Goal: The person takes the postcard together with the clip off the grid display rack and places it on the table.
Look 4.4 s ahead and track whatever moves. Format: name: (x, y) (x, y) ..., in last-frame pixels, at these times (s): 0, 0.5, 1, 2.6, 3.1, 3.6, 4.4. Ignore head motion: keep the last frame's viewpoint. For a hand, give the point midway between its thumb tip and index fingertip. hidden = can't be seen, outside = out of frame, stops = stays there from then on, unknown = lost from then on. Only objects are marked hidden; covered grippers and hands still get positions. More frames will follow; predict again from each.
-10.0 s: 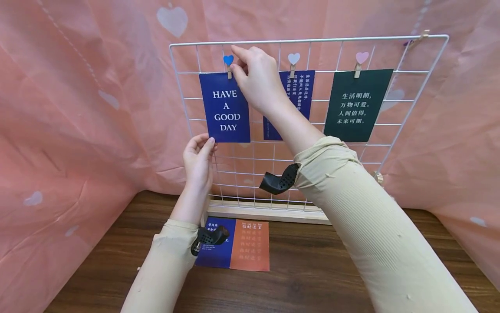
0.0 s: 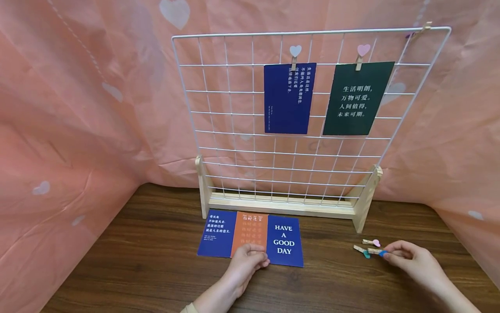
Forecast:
blue heart wooden clip: (379, 252) (387, 257) (390, 260) stops
left hand: (271, 252) (274, 249) (275, 243) (275, 156) (274, 143) (269, 137) (270, 136)
right hand: (387, 253) (396, 259) (399, 262) (399, 262) (396, 253) (386, 245) (341, 189)

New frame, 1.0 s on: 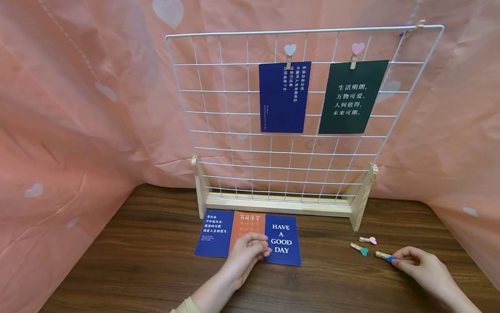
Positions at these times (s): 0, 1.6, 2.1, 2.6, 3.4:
left hand: (272, 242) (271, 156) (270, 142) (265, 136) (266, 136)
right hand: (395, 259) (396, 260) (392, 251) (382, 243) (337, 188)

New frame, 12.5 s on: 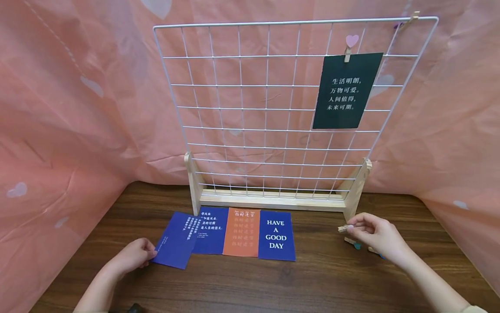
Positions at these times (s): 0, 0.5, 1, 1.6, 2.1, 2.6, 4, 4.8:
white heart wooden clip: (347, 228) (352, 242) (357, 246) (359, 252) (359, 253) (360, 254) stops
left hand: (159, 253) (164, 249) (177, 228) (186, 222) (198, 217) (211, 213) (280, 185) (305, 157)
right hand: (352, 228) (355, 241) (359, 246) (362, 254) (363, 255) (363, 255) (362, 223) (357, 167)

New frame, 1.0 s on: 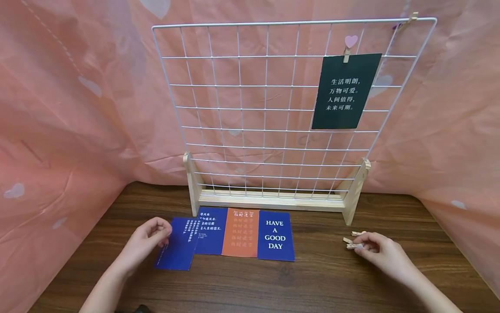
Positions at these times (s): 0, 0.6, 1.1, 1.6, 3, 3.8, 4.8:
white heart wooden clip: (355, 246) (358, 252) (358, 253) (359, 254) stops
left hand: (176, 229) (185, 222) (197, 218) (210, 213) (279, 185) (304, 158) (319, 127)
right hand: (358, 246) (361, 254) (362, 255) (362, 255) (361, 223) (356, 168) (358, 76)

